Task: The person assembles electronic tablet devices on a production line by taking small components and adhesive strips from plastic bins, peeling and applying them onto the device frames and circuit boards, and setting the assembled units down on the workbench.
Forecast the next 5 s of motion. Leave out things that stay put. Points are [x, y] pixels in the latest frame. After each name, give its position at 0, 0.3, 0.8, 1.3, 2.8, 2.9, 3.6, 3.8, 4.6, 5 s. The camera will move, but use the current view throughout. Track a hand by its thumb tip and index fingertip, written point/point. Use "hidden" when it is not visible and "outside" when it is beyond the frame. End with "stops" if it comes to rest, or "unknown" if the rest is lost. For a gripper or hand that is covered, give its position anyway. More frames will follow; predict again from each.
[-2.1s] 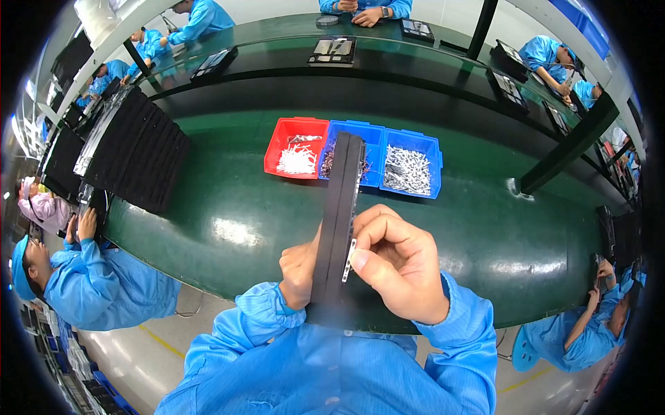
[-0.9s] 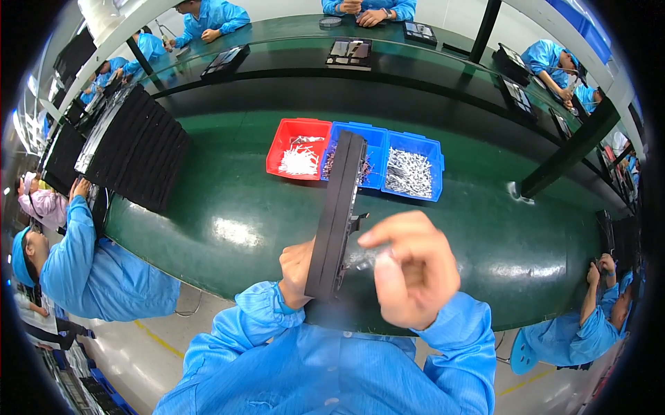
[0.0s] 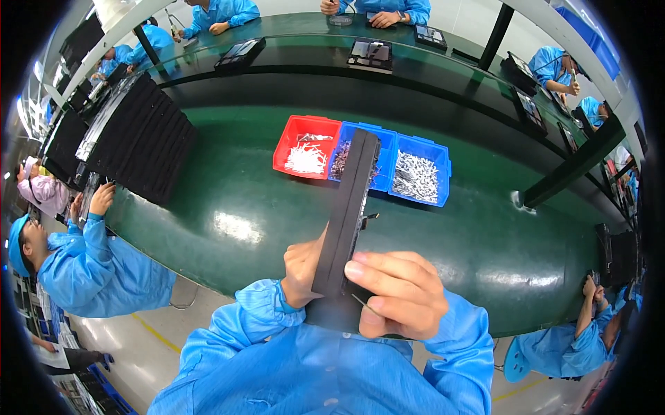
black tablet frame assembly: [346, 213] [361, 222] [364, 224] [364, 222] [367, 227] [367, 228] [370, 229] [372, 229] [318, 222] [393, 251]
white button strip: [363, 302] [387, 268] [376, 270] [373, 270] [375, 276] [375, 277] [386, 276] [387, 278] hidden hidden
left hand: [344, 262]/[334, 225] [348, 261]/[342, 220] [349, 261]/[344, 221] [351, 260]/[345, 221] [350, 265]/[347, 226] [350, 266]/[348, 226] [349, 269]/[352, 227] [350, 269]/[353, 228] [299, 251]/[301, 242] [330, 247]/[343, 240]
right hand: [365, 301]/[382, 293] [395, 264]/[396, 259] [380, 270]/[383, 264] [378, 269]/[380, 263] [380, 265]/[381, 257] [380, 265]/[382, 256] [386, 284]/[390, 240] [389, 267]/[392, 236] [413, 289]/[422, 236] [411, 289]/[413, 262]

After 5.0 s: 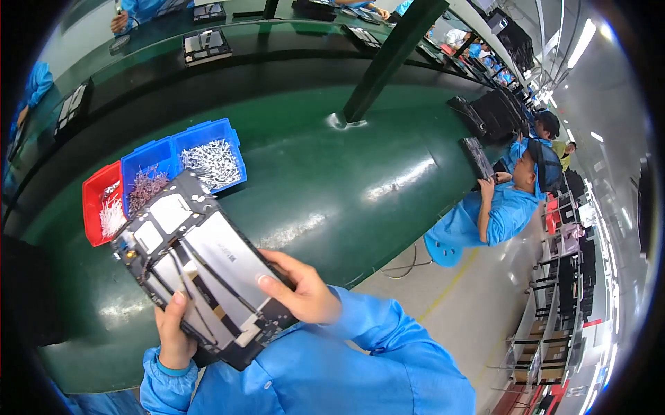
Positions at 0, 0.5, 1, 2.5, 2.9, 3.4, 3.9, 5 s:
black tablet frame assembly: [203, 270] [377, 181] [372, 164] stops
thin brown component: hidden hidden hidden hidden [130, 206] [222, 263] [230, 266] [209, 268]
left hand: [171, 292]/[183, 273] [193, 282]/[191, 271] [190, 283]/[192, 274] [137, 207]/[135, 202] [132, 208]/[128, 206] [209, 264]/[212, 254] [213, 275]/[210, 262] [203, 274]/[202, 266]
right hand: [262, 282]/[251, 252] [405, 195]/[400, 193] [372, 188]/[406, 161] [297, 212]/[300, 204] [268, 227]/[266, 219] [226, 276]/[218, 258] [221, 271]/[216, 263] [217, 270]/[217, 267]

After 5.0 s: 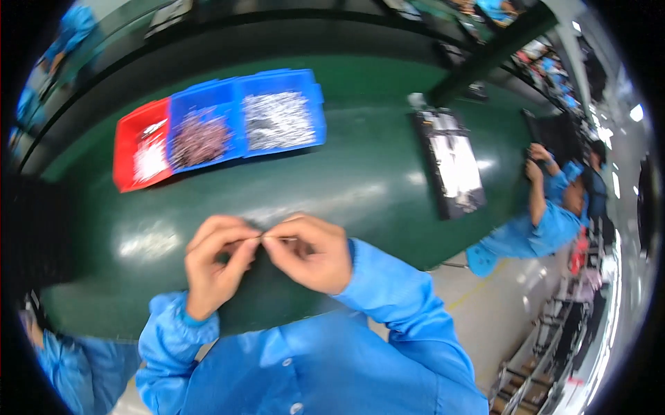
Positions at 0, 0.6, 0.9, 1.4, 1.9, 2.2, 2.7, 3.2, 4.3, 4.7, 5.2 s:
black tablet frame assembly: [461, 72] [461, 72] [461, 72] [461, 72] [500, 98] [500, 192] [296, 261] [275, 265] [278, 271] stops
thin brown component: [261, 237] [280, 228] [347, 199] [353, 190] [352, 181] [357, 176] [235, 259] [276, 276] [238, 269] [233, 246] [234, 249]
left hand: [252, 241]/[253, 233] [258, 229]/[261, 222] [332, 200]/[335, 195] [339, 194]/[340, 188] [339, 187]/[339, 182] [339, 189]/[341, 184] [228, 269]/[223, 260] [269, 285]/[266, 279] [231, 272]/[227, 264] [223, 252]/[221, 236] [227, 250]/[224, 251]
right hand: [271, 241]/[271, 238] [440, 145]/[433, 143] [474, 101]/[471, 101] [464, 77]/[459, 77] [511, 105]/[505, 106] [523, 253]/[517, 238] [314, 355]/[296, 343] [318, 257]/[324, 250] [249, 272]/[246, 266] [251, 249]/[249, 242] [248, 253]/[243, 246]

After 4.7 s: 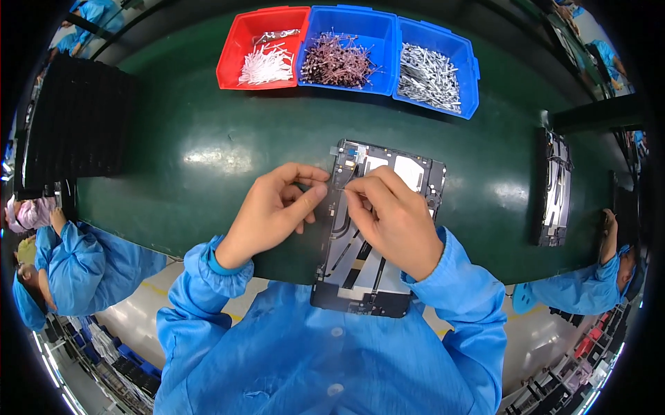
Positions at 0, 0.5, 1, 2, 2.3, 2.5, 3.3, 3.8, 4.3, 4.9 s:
left hand: [322, 191]/[322, 173] [325, 190]/[319, 190] [328, 192]/[321, 191] [329, 193]/[325, 190] [299, 176]/[294, 179] [306, 171]/[302, 172] [304, 184]/[299, 184] [328, 189]/[320, 183] [336, 193]/[328, 178] [339, 180]/[329, 171]
right hand: [356, 197]/[358, 189] [351, 201]/[351, 192] [351, 202]/[351, 194] [353, 203]/[353, 195] [330, 209]/[335, 198] [332, 201]/[340, 190] [334, 206]/[340, 198] [352, 202]/[358, 199] [393, 135]/[394, 131] [420, 84]/[422, 78]

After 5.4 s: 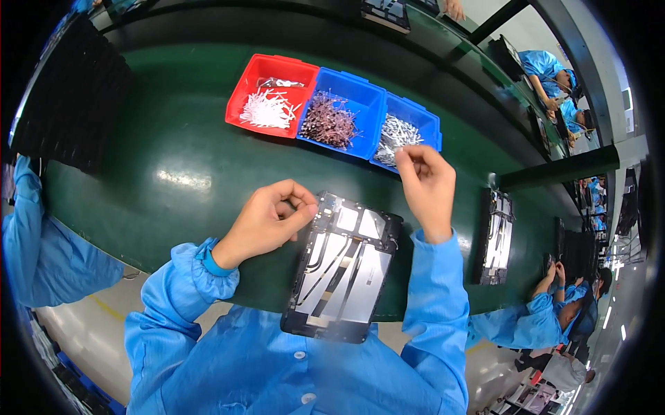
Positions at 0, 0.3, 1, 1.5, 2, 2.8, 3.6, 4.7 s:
black tablet frame assembly: [342, 267] [342, 267] [342, 267] [342, 267] [342, 267] [333, 271] [322, 191] [325, 193]
white button strip: [397, 150] [337, 227] [330, 215] [330, 222] [384, 215] [385, 255] [369, 282] [367, 283]
white adhesive backing paper: hidden hidden [325, 215] [297, 166] hidden hidden hidden hidden
left hand: [315, 211]/[309, 206] [326, 227]/[328, 239] [323, 215]/[322, 212] [283, 155]/[287, 158] [271, 187]/[269, 162] [329, 277]/[334, 262] [317, 239]/[319, 198] [319, 238]/[319, 197]
right hand: [399, 157]/[399, 155] [350, 228]/[345, 218] [335, 223]/[336, 217] [337, 228]/[339, 222] [387, 217]/[387, 217] [390, 257]/[394, 253] [375, 278]/[379, 277] [371, 279]/[376, 279]

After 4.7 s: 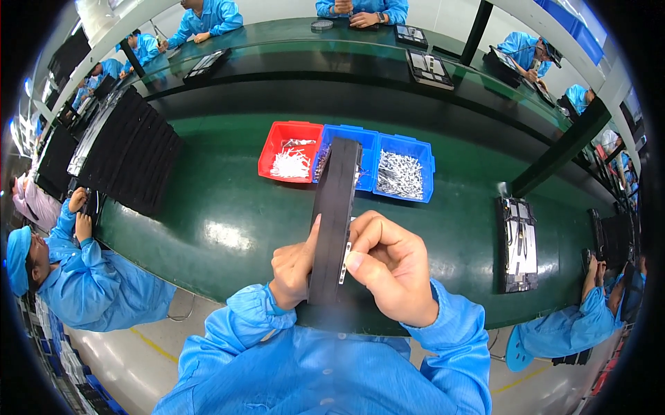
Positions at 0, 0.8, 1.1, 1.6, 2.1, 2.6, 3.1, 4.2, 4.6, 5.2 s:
black tablet frame assembly: [334, 220] [335, 222] [337, 223] [343, 225] [314, 217] [362, 264] [366, 274] [327, 285] [328, 286] [370, 267]
white button strip: [345, 264] [346, 264] [349, 265] [361, 260] hidden hidden hidden hidden hidden hidden
left hand: [331, 255]/[323, 219] [332, 256]/[324, 220] [333, 257]/[324, 220] [334, 262]/[330, 223] [318, 252]/[315, 236] [341, 256]/[338, 242] [340, 261]/[321, 257] [329, 248]/[346, 239] [330, 250]/[346, 240] [317, 333]/[319, 282]
right hand: [347, 260]/[352, 260] [350, 259]/[356, 262] [355, 254]/[354, 250] [356, 277]/[363, 237] [444, 238]/[436, 206] [397, 262]/[392, 253] [399, 277]/[403, 267] [339, 304]/[319, 304] [341, 308]/[325, 303] [409, 260]/[423, 241]

